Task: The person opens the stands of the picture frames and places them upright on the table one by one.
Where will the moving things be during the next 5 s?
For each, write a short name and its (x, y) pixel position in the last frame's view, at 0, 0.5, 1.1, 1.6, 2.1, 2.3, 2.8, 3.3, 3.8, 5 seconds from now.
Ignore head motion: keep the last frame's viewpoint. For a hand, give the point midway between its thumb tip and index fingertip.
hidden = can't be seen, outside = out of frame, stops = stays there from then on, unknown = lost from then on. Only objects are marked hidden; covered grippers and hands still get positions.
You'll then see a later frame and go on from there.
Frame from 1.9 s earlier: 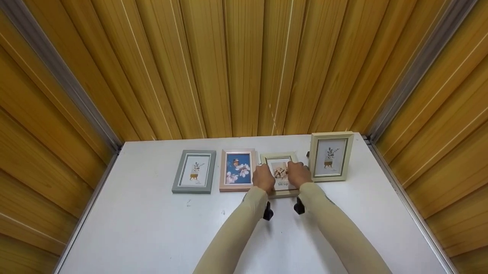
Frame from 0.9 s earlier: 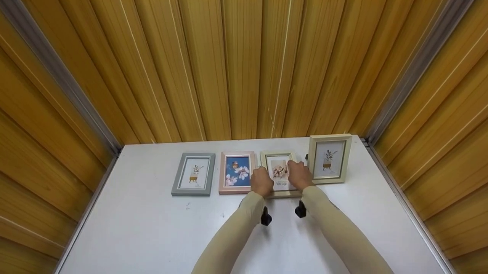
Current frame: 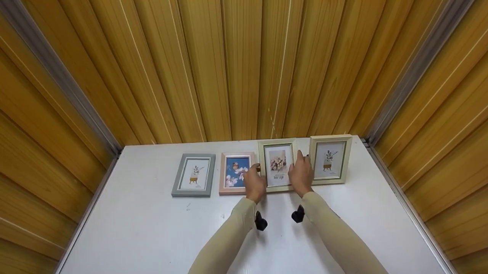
left hand: (265, 173) (265, 172) (268, 172) (271, 175) (275, 179) (276, 179) (276, 175) (278, 171) (278, 171) (291, 171)
right hand: (299, 159) (299, 159) (300, 158) (295, 157) (293, 158) (293, 158) (295, 149) (278, 133) (270, 138) (285, 137)

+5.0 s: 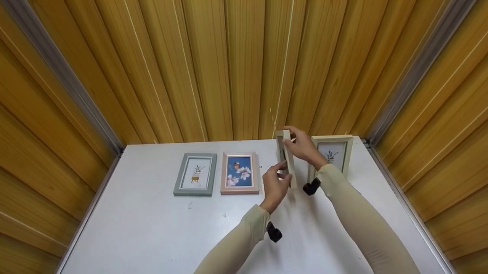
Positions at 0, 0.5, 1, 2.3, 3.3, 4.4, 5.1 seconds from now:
left hand: (293, 170) (293, 170) (293, 174) (274, 173) (278, 162) (288, 167) (288, 168)

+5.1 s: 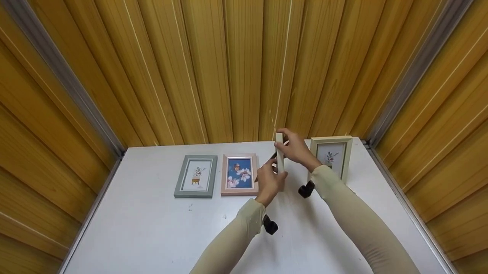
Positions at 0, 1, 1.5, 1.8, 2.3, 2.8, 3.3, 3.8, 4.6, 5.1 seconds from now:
left hand: (287, 169) (275, 166) (268, 170) (266, 172) (264, 169) (265, 160) (268, 160) (269, 159) (272, 160) (274, 162)
right hand: (279, 140) (291, 139) (298, 144) (292, 150) (295, 150) (299, 148) (299, 152) (303, 152) (307, 158) (306, 159)

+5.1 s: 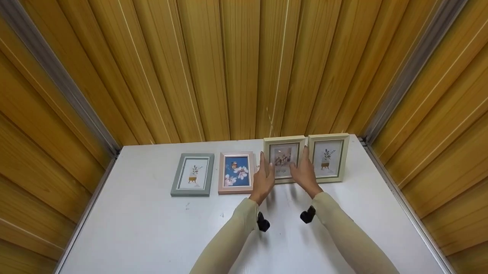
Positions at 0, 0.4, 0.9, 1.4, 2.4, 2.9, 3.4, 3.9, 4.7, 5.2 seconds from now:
left hand: (271, 160) (272, 161) (272, 161) (266, 159) (246, 163) (242, 165) (238, 168) (234, 168) (232, 169) (231, 171)
right hand: (303, 156) (304, 157) (305, 157) (307, 152) (288, 146) (280, 148) (271, 152) (257, 157) (248, 165) (250, 169)

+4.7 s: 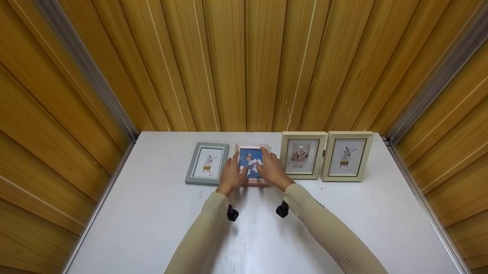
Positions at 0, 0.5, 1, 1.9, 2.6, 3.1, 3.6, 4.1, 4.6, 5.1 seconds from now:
pink picture frame with blue floral photo: (252, 164) (252, 165) (251, 164) (251, 173) (251, 173) (251, 171) (250, 163) (246, 151) stops
left hand: (246, 161) (246, 163) (246, 163) (241, 180) (241, 182) (239, 179) (238, 169) (236, 160) stops
right hand: (263, 158) (265, 162) (265, 167) (269, 174) (269, 176) (268, 176) (269, 166) (267, 155) (268, 153) (267, 150)

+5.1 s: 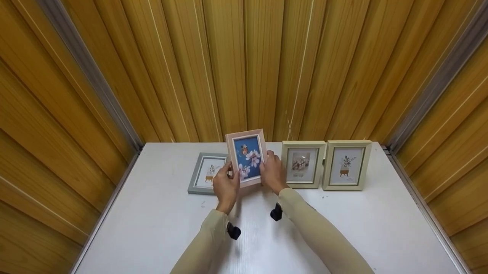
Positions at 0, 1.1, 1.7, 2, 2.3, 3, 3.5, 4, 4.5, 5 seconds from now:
left hand: (238, 167) (248, 173) (247, 174) (247, 175) (249, 176) (248, 175) (249, 175) (253, 172) (254, 171) (256, 169)
right hand: (268, 159) (269, 161) (268, 162) (268, 163) (269, 164) (269, 158) (261, 141) (247, 138) stops

